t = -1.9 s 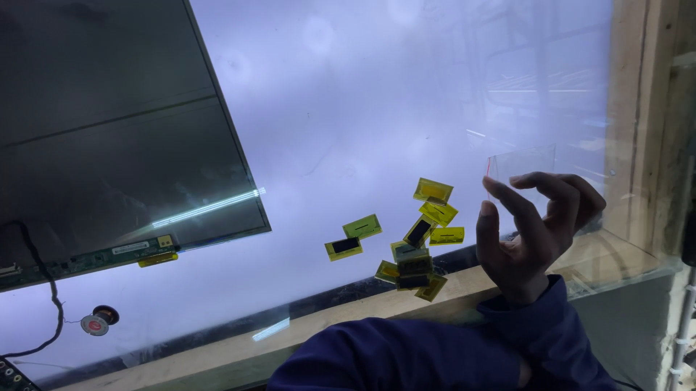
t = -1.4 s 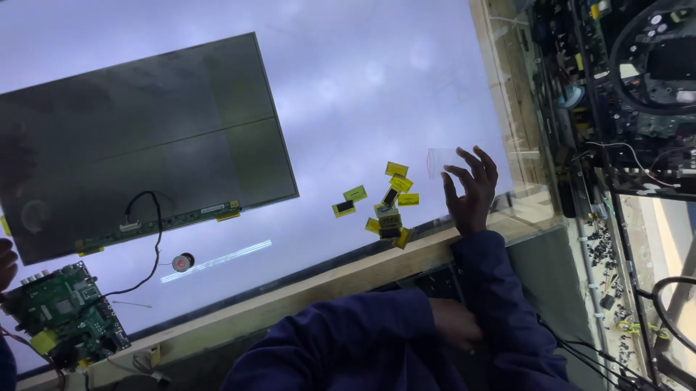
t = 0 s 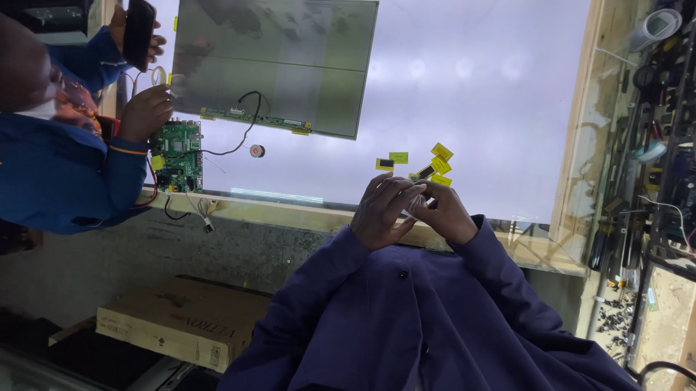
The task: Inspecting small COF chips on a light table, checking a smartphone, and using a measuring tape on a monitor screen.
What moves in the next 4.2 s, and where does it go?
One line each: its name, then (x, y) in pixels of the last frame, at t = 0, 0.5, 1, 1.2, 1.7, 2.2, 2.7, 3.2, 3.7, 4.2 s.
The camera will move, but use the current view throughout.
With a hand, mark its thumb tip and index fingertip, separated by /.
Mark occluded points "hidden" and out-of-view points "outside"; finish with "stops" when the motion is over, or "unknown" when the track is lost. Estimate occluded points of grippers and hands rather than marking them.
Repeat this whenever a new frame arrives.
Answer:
small clear plastic zip bag: (416, 203) (387, 199) (362, 195) (354, 194) stops
yellow COF chip stack: (442, 152) (442, 152) (440, 155) (425, 169) (404, 180) (412, 186) (407, 190) (408, 191) (412, 190) (418, 190)
yellow COF chip: (440, 180) (440, 180) (440, 180) (440, 180) (440, 180) (440, 180) (441, 185) (437, 185) (441, 186) (428, 192)
left hand: (416, 214)/(423, 188) (373, 202)/(374, 175) (383, 208)/(376, 175) (406, 188)/(401, 175) (404, 180)/(402, 182) (410, 186)/(407, 185) (408, 189)/(406, 187) (408, 191)/(406, 187) (413, 190)/(411, 187) (419, 189)/(418, 185)
right hand: (413, 203)/(407, 198) (431, 166)/(440, 157) (444, 161)/(448, 159) (429, 176)/(433, 174) (442, 188)/(449, 179) (442, 189)/(450, 183) (441, 189)/(446, 184) (440, 187)/(442, 186) (442, 187)/(442, 184) (429, 194)/(436, 189)

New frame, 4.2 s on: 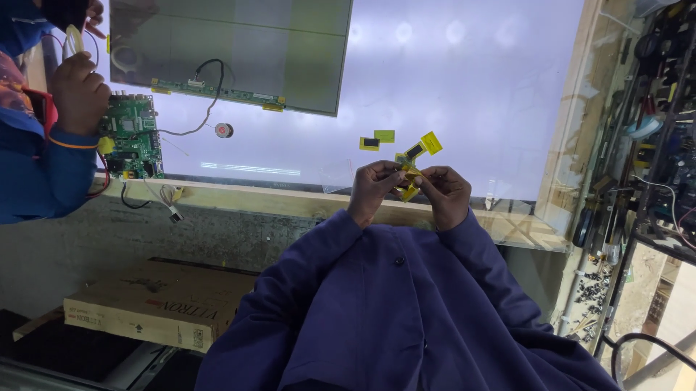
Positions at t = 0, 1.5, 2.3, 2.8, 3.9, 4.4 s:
yellow COF chip: (432, 143) (432, 143) (426, 146) (432, 148) (409, 168) hidden
right hand: (416, 177)/(423, 172) (430, 154)/(440, 145) (433, 152)/(438, 149) (433, 155)/(443, 153) (410, 178)/(411, 180) (407, 178)/(410, 183)

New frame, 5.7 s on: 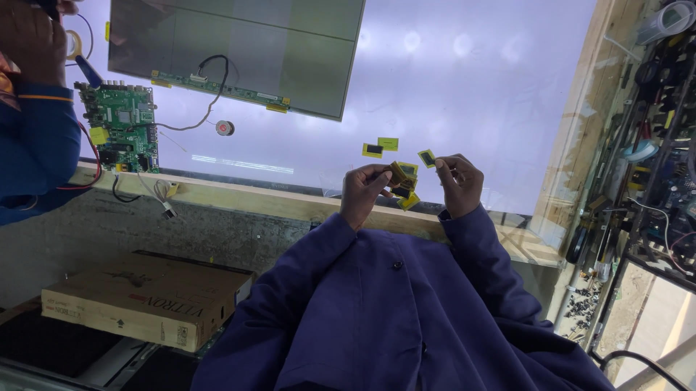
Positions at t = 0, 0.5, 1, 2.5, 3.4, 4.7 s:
yellow COF chip stack: (399, 173) (400, 173) (404, 172) (384, 169) (400, 179) (401, 185)
yellow COF chip with black patch: (427, 159) (420, 166) (408, 176) hidden hidden hidden
left hand: (390, 172)/(394, 168) (392, 173)/(396, 169) (398, 174)/(403, 170) (378, 169)/(381, 166) (398, 177)/(400, 170) (408, 199)/(410, 167)
right hand: (438, 161)/(433, 163) (428, 173)/(427, 173) (405, 182)/(405, 184) (410, 177)/(415, 167) (411, 174)/(408, 178) (408, 183)/(408, 190)

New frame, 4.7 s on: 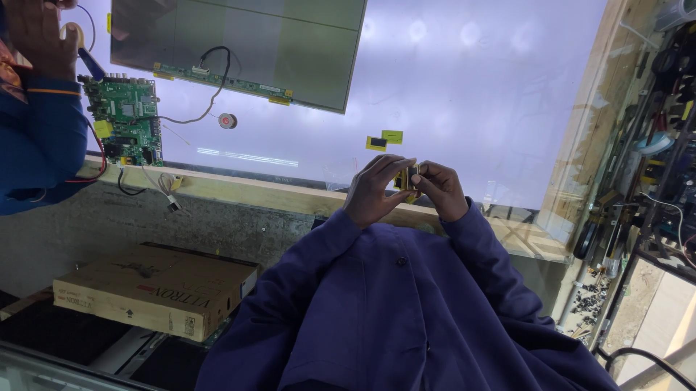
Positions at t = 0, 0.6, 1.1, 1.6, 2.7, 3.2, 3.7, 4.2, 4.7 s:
yellow COF chip stack: (406, 178) (408, 176) (404, 171) (406, 171) (387, 161) (392, 164) (405, 171) stops
left hand: (412, 192)/(415, 160) (403, 170)/(407, 161) (395, 166)/(397, 170) (397, 165)/(398, 171) (384, 161)/(383, 162) (391, 166)/(389, 166) (404, 169)/(403, 169) stops
right hand: (413, 176)/(413, 183) (413, 175)/(414, 185) (397, 184)/(414, 167) (399, 180)/(412, 169) (408, 176)/(422, 166) (413, 171)/(418, 169) (414, 175)/(422, 168) (429, 167)/(430, 164) (420, 171)/(417, 168)

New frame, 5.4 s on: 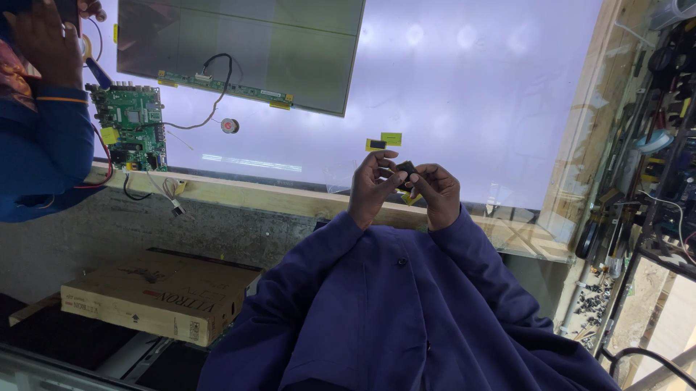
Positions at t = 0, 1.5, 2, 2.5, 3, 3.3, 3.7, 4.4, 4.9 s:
yellow COF chip stack: (406, 172) (389, 164) (394, 166) (407, 174) (404, 173) (403, 172) (398, 171) (384, 167) (386, 169)
yellow COF chip with black patch: (403, 183) (403, 183) (403, 183) hidden hidden hidden hidden (411, 182) (430, 182)
left hand: (406, 173)/(398, 157) (387, 164)/(386, 165) (391, 166)/(390, 167) (403, 174)/(401, 171) (402, 172)/(400, 164) (404, 174)/(399, 157) (396, 170)/(395, 158) (383, 166)/(381, 155) (386, 169)/(384, 156)
right hand: (413, 177)/(413, 174) (408, 174)/(423, 168) (413, 175)/(420, 169) (415, 174)/(419, 170) (415, 178)/(415, 172) (408, 182)/(413, 173) (411, 176)/(413, 170) (405, 184)/(413, 182) (434, 184)/(429, 181)

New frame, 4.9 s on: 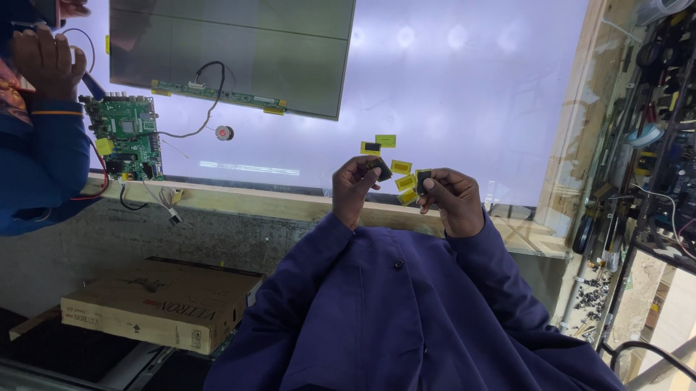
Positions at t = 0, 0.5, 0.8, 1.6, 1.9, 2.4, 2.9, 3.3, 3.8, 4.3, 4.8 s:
yellow COF chip stack: (381, 169) (384, 170) (393, 176) (389, 174) (382, 171) (383, 172) (391, 174) (392, 174) (390, 173) (387, 171) (383, 172)
yellow COF chip with black patch: (424, 181) (422, 176) (402, 177) hidden hidden hidden hidden hidden hidden hidden hidden
left hand: (381, 170)/(378, 157) (384, 171)/(382, 160) (397, 178)/(395, 165) (389, 174)/(386, 163) (381, 172)/(379, 161) (382, 173)/(380, 162) (390, 173)/(387, 163) (390, 174)/(386, 164) (392, 175)/(385, 162) (386, 172)/(383, 165) (382, 171)/(379, 165)
right hand: (428, 184)/(424, 181) (426, 175)/(422, 174) (407, 176)/(402, 175) (406, 176)/(405, 167) (406, 173)/(415, 163) (412, 171)/(412, 170) (403, 177)/(403, 172) (404, 177)/(400, 173) (395, 185)/(397, 176) (409, 181)/(410, 175) (410, 192)/(413, 179)

